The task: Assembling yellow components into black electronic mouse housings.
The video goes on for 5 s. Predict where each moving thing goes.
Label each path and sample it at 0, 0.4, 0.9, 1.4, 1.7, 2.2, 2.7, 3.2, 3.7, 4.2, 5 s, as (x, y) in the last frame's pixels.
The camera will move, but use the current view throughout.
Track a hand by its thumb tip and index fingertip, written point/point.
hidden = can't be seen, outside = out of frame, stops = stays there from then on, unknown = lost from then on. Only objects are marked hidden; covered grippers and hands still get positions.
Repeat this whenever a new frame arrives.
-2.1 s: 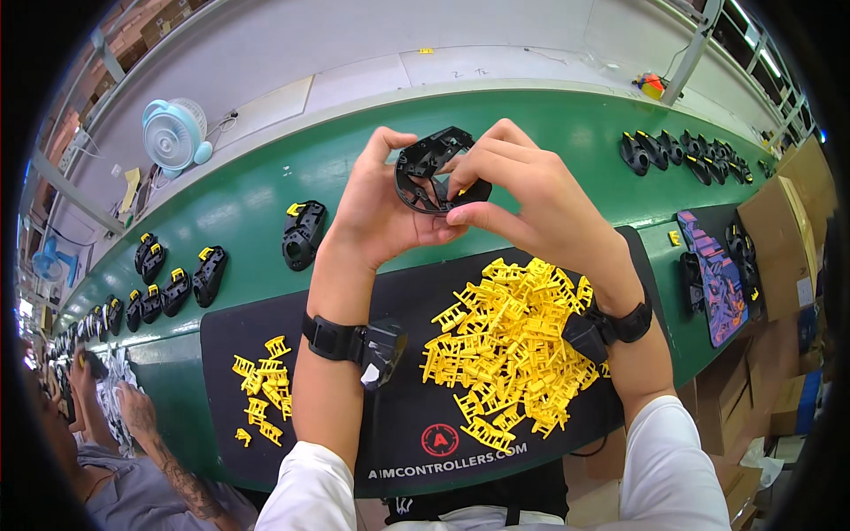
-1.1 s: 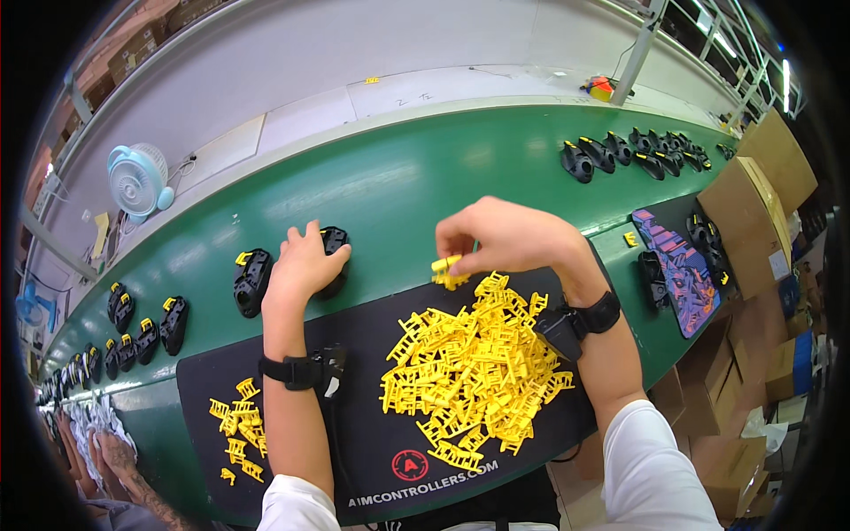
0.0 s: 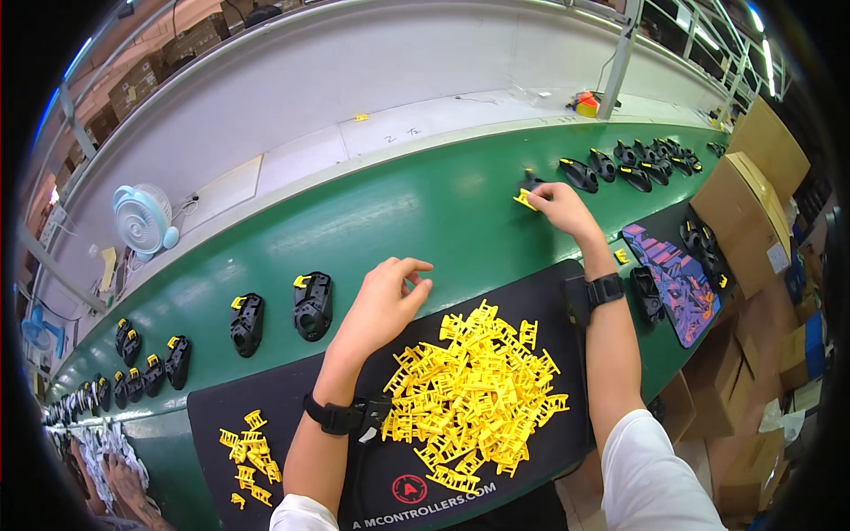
black mouse housing: (534, 187) (343, 243) (381, 238) (393, 237) (387, 238) (367, 256) (327, 275) (345, 279) (348, 300) (344, 299) (294, 314)
yellow ladder-shaped component: (526, 199) (430, 222) (420, 198) (417, 213) (414, 219) (410, 245) (386, 283) hidden hidden hidden hidden
yellow ladder-shaped component: hidden hidden hidden hidden hidden hidden hidden (455, 324) (461, 323) (471, 311) (477, 277)
left hand: (429, 286)/(429, 265) (357, 222)/(376, 216) (399, 230)/(406, 200) (428, 251)/(399, 195) (419, 244)/(396, 193) (357, 217)/(387, 181) (334, 217)/(397, 232) (365, 262)/(341, 255) (368, 286)/(336, 272) (361, 284)/(332, 273) (467, 301)/(469, 271)
right hand: (528, 199)/(531, 205) (440, 215)/(432, 220) (434, 203)/(430, 190) (435, 203)/(433, 191) (432, 210)/(430, 199) (413, 247)/(413, 227) (401, 312)/(392, 273) (456, 322)/(450, 303) (466, 326)/(468, 316) (477, 309)/(473, 301) (497, 277)/(492, 259)

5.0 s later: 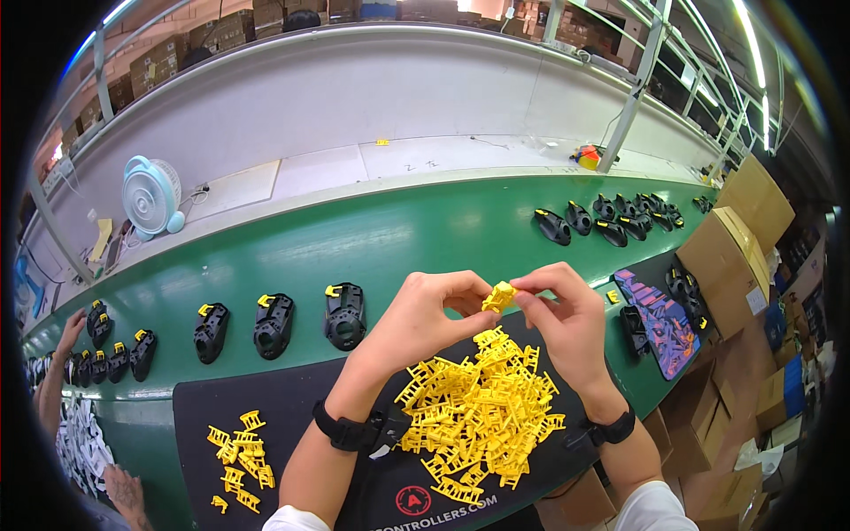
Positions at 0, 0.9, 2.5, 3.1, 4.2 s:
black mouse housing: (552, 226) (552, 226) (390, 247) (408, 239) (439, 250)
yellow ladder-shaped component: (499, 297) (440, 242) (470, 272) (457, 235) (442, 246)
left hand: (488, 318)/(490, 293) (434, 254)/(433, 236) (403, 240)/(412, 229) (394, 232)/(408, 218) (423, 234)/(410, 190)
right hand: (518, 298)/(515, 282) (466, 243)/(455, 223) (470, 263)/(453, 258) (464, 222)/(443, 221) (456, 233)/(450, 222)

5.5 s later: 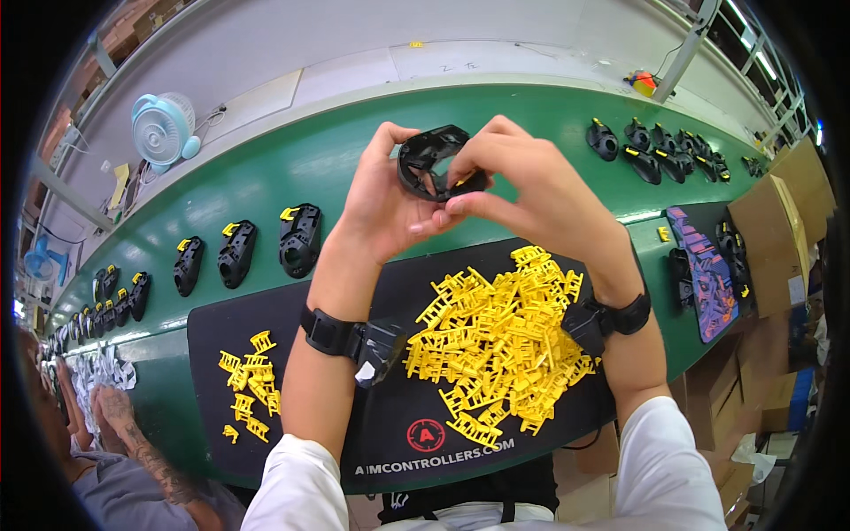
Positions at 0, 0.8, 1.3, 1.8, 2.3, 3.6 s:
black mouse housing: (440, 163) (388, 224) (346, 230) (300, 238) stops
black mouse housing: (602, 139) (602, 139) (583, 128) (466, 105) (399, 103) (458, 104)
yellow ladder-shaped component: hidden (565, 194) (584, 154) (533, 122) (496, 119) (471, 139)
left hand: (410, 120)/(464, 157) (395, 189)/(363, 164) (431, 191)/(417, 167) (454, 162)/(432, 148) (427, 125)/(416, 104) (412, 91)/(456, 89)
right hand: (463, 208)/(461, 178) (570, 186)/(567, 182) (588, 151)/(590, 151) (537, 122)/(528, 124) (511, 117)/(505, 105) (500, 122)/(496, 105)

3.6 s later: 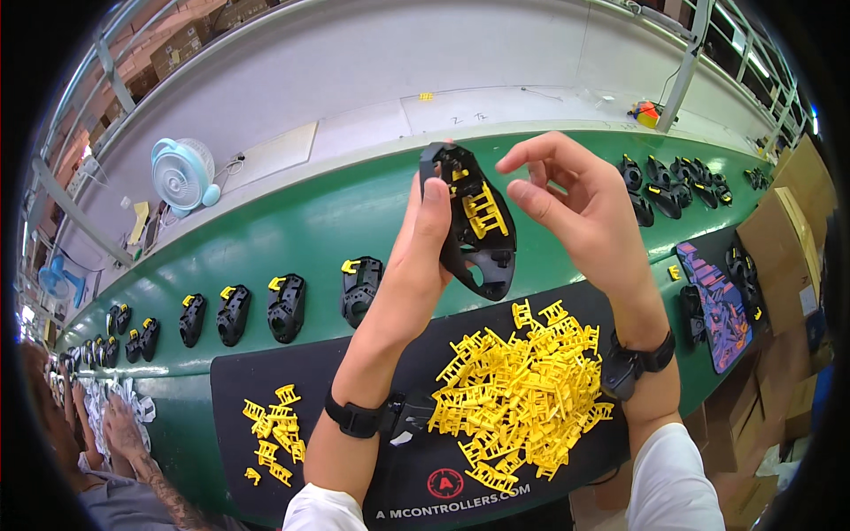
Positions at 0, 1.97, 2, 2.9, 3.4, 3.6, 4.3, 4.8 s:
black mouse housing: (470, 219) (423, 287) (425, 286) (389, 297) stops
black mouse housing: (639, 208) (618, 208) (616, 207) (486, 210) (376, 178) (418, 180) (516, 202) (511, 202)
yellow ladder-shaped component: hidden (630, 218) (629, 217) (549, 217) (574, 179) (565, 170) (510, 186) (507, 188)
left hand: (426, 173)/(467, 158) (426, 234)/(394, 210) (428, 235)/(397, 210) (462, 209)/(464, 196) (353, 168)/(398, 144) (368, 172)/(423, 143) (496, 216)/(475, 156) (501, 210)/(477, 154)
right hand: (511, 195)/(506, 179) (627, 214)/(630, 212) (625, 215)/(629, 212) (558, 204)/(540, 215) (591, 159)/(541, 178) (579, 159)/(528, 151) (525, 183)/(531, 165) (523, 181)/(527, 167)

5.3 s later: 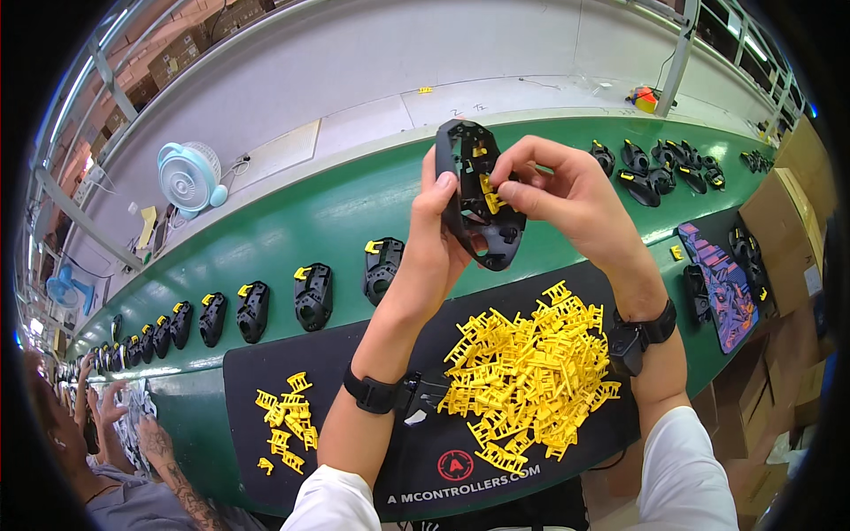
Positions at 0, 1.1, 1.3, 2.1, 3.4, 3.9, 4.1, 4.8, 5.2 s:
black mouse housing: (477, 194) (439, 216) (440, 224) (419, 264) hidden (376, 244) stops
black mouse housing: (602, 158) (602, 158) (602, 158) (602, 158) (488, 216) (493, 232) (492, 231) (486, 241) (499, 184)
yellow ladder-shaped component: (490, 194) (461, 227) (471, 227) hidden hidden hidden hidden hidden hidden
yellow ladder-shaped component: hidden hidden hidden (525, 212) (505, 198) (489, 218) (487, 217) (482, 225) (501, 170)
left hand: (439, 166)/(482, 155) (411, 167)/(473, 195) (417, 180)/(473, 211) (429, 250)/(392, 224) (484, 239)/(470, 178) (490, 248)/(479, 202) (489, 249)/(477, 203) (475, 234)/(480, 204) (496, 191)/(472, 137)
right hand: (506, 182)/(497, 174) (472, 250)/(469, 219) (470, 256)/(467, 227) (533, 209)/(538, 207) (520, 190)/(513, 177) (505, 207)/(497, 197) (503, 209)/(497, 199) (499, 218)/(497, 210) (522, 163)/(510, 139)

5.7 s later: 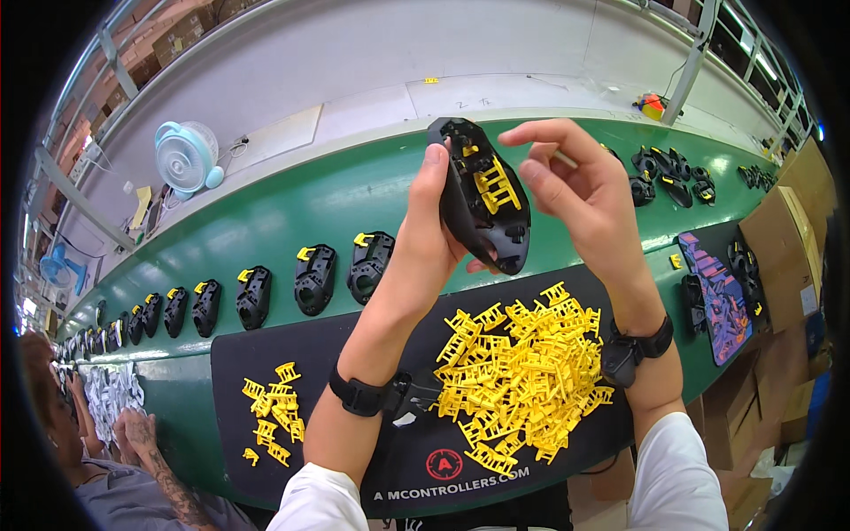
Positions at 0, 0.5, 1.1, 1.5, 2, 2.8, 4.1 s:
black mouse housing: (479, 195) (483, 211) (451, 210) (417, 217) (421, 254) (418, 278) (418, 278)
black mouse housing: (627, 200) (627, 200) (627, 200) (627, 200) (627, 200) (465, 193) (502, 196)
yellow ladder-shaped component: (495, 186) (491, 213) (463, 231) hidden hidden hidden hidden
yellow ladder-shaped component: hidden hidden hidden hidden (502, 251) (515, 206) (504, 180)
left hand: (433, 142)/(491, 137) (432, 137)/(499, 155) (418, 157)/(466, 204) (422, 179)/(437, 200) (436, 245)/(391, 217) (452, 182)/(452, 175) (501, 223)/(479, 164)
right hand: (520, 173)/(507, 152) (499, 225)/(498, 210) (474, 255)/(477, 223) (471, 271)/(469, 235) (510, 265)/(510, 247) (522, 190)/(511, 198) (515, 177)/(519, 167)

